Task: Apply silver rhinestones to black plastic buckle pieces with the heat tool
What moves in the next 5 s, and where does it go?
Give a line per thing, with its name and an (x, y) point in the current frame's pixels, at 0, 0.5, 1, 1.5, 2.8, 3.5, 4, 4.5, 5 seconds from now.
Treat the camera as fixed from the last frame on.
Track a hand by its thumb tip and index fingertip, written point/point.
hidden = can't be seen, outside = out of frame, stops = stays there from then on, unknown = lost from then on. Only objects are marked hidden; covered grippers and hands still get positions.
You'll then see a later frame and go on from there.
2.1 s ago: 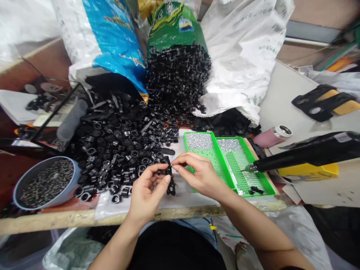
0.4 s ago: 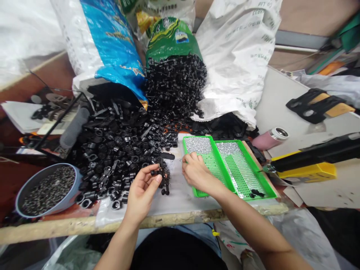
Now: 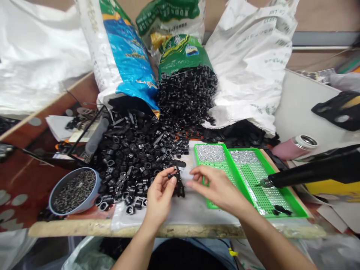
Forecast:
black plastic buckle frame with knobbed arms: (177, 182) (201, 168) (205, 160) (203, 163) (196, 175) (193, 174) (199, 176) (190, 175) (192, 171)
black plastic buckle body piece: hidden hidden (177, 140) (186, 172) (188, 170) (188, 163) (197, 166) (189, 167) hidden
flat black plastic cover plate: hidden hidden hidden hidden hidden hidden hidden (210, 132) (193, 161)
left hand: (174, 177)/(173, 169) (162, 140)/(162, 138) (176, 146)/(175, 143) (187, 168)/(186, 153) (191, 170)/(188, 154) (192, 170)/(190, 158) (202, 177)/(196, 163) (196, 171)/(191, 168) (195, 164)/(188, 158)
right hand: (190, 177)/(191, 172) (199, 170)/(196, 170) (204, 160)/(196, 154) (203, 161)/(197, 163) (193, 169)/(197, 165) (189, 169)/(196, 165) (199, 174)/(204, 168) (214, 133)/(210, 130) (200, 158)/(200, 150)

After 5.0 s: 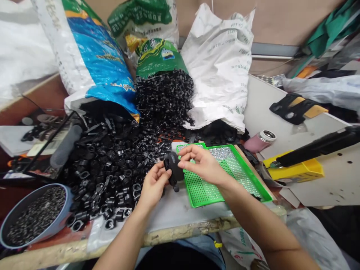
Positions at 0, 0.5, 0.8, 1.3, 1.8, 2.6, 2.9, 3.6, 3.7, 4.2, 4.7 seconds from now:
black plastic buckle frame with knobbed arms: (173, 176) (174, 177) (172, 177) (181, 198) (185, 209) (184, 199) (185, 197) (185, 197) (185, 199) (184, 198) (183, 195)
flat black plastic cover plate: (173, 166) (169, 168) (167, 173) (181, 196) (184, 207) (184, 198) (185, 196) (185, 196) (185, 199) (184, 196) (183, 193)
black corded electric tool: (318, 148) (318, 148) (318, 148) (318, 148) (318, 148) (300, 159) (248, 178) (244, 184) (222, 181) (207, 182) (244, 174)
left hand: (175, 169)/(170, 163) (173, 173)/(168, 167) (168, 177)/(166, 169) (176, 203)/(178, 195) (177, 216)/(182, 198) (190, 206)/(185, 189) (192, 204)/(188, 189) (192, 205)/(189, 189) (191, 206)/(189, 191) (191, 207)/(190, 196) (186, 199)/(186, 187)
right hand: (179, 163)/(180, 155) (173, 172)/(179, 159) (176, 185)/(173, 176) (191, 184)/(181, 180) (195, 194)/(185, 188) (264, 156)/(277, 149) (219, 175)/(223, 171) (209, 179)/(214, 172) (192, 180)/(198, 173) (181, 183)/(187, 184) (212, 173)/(217, 168)

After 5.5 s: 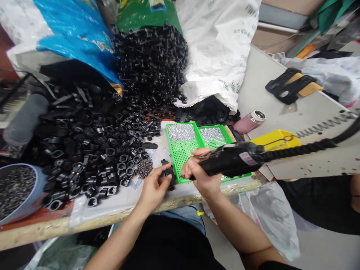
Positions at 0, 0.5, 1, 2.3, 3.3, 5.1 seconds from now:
black plastic buckle frame with knobbed arms: (168, 173) (168, 173) (170, 179) (170, 182) (156, 176) (142, 172)
flat black plastic cover plate: (168, 173) (169, 175) (170, 178) (170, 181) (156, 174) (141, 170)
black corded electric tool: (228, 161) (198, 165) (230, 148) (216, 147) (248, 122) (256, 131)
left hand: (171, 176)/(171, 165) (173, 175)/(172, 164) (175, 174)/(171, 164) (174, 175)/(172, 167) (158, 178)/(152, 161) (140, 173)/(134, 159)
right hand: (189, 160)/(195, 154) (168, 171)/(172, 172) (201, 147)/(208, 145) (184, 149)/(191, 143) (223, 134)/(253, 122) (229, 130)/(246, 120)

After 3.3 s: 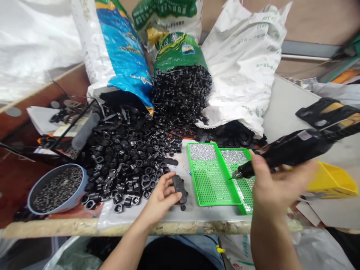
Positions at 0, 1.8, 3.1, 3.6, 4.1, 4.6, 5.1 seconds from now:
black plastic buckle frame with knobbed arms: (180, 191) (168, 184) (178, 181) (179, 180) (178, 177) (165, 175) (166, 177)
flat black plastic cover plate: (179, 188) (168, 182) (176, 181) (178, 180) (177, 176) (163, 173) (165, 176)
black corded electric tool: (284, 151) (294, 160) (241, 209) (246, 201) (254, 194) (295, 161) (325, 166)
black plastic ring socket: hidden (177, 195) (177, 195) (177, 195) (177, 195) (177, 195) (183, 177)
left hand: (183, 193)/(176, 175) (168, 184)/(161, 171) (180, 185)/(180, 184) (184, 185)/(182, 183) (178, 183)/(178, 181) (163, 175)/(166, 167) (171, 184)/(163, 166)
right hand: (255, 158)/(289, 150) (260, 155)/(279, 147) (193, 183)/(196, 174) (200, 180)/(207, 172) (209, 174)/(215, 170) (264, 169)/(325, 174) (184, 184)/(183, 183)

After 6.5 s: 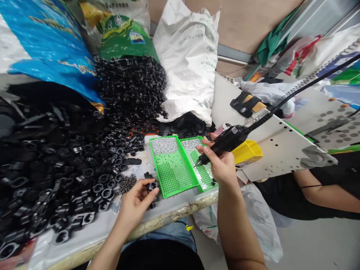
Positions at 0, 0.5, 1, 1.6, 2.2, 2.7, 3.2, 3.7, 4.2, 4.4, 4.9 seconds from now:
black plastic buckle frame with knobbed arms: (151, 190) (154, 191) (155, 191) (153, 192) (135, 229) hidden hidden hidden hidden hidden hidden
black corded electric tool: (224, 143) (236, 162) (239, 163) (177, 169) (221, 140) (218, 155) (218, 155) (218, 155) (218, 155) (218, 155) hidden
thin black plastic arm piece: hidden hidden hidden hidden hidden hidden (128, 133) (136, 127) (123, 136) (115, 152) (102, 191)
left hand: (157, 189)/(154, 183) (160, 190)/(156, 184) (160, 192)/(157, 184) (159, 193)/(158, 190) (130, 238)/(141, 219) unknown
right hand: (206, 147)/(211, 135) (213, 156)/(216, 157) (214, 155)/(220, 155) (152, 174)/(160, 176) (205, 146)/(219, 136) (134, 154)/(132, 155) (126, 131)/(129, 137) (135, 129)/(139, 132) (126, 139)/(128, 141) (117, 154)/(119, 157) (107, 193)/(104, 198)

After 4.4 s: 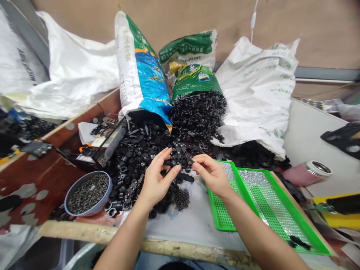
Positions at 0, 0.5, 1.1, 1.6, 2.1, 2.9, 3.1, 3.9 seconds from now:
thin black plastic arm piece: (190, 160) (179, 188) (167, 190) (132, 170) (83, 178) (104, 186) (104, 196) (84, 138)
small black plastic clip piece: hidden (146, 183) (77, 156) (39, 185) (28, 205) (65, 199) (75, 207) (34, 193)
left hand: (177, 166)/(172, 152) (143, 183)/(151, 182) (81, 155)/(82, 155) (52, 175)/(59, 168) (24, 208)/(47, 211) (69, 210)/(76, 213) (64, 214)/(80, 210) (28, 197)/(55, 194)
right hand: (192, 163)/(190, 165) (184, 192)/(179, 195) (171, 195)/(169, 195) (134, 177)/(137, 176) (73, 195)/(96, 182) (97, 191)/(115, 183) (98, 193)/(116, 190) (86, 142)/(99, 148)

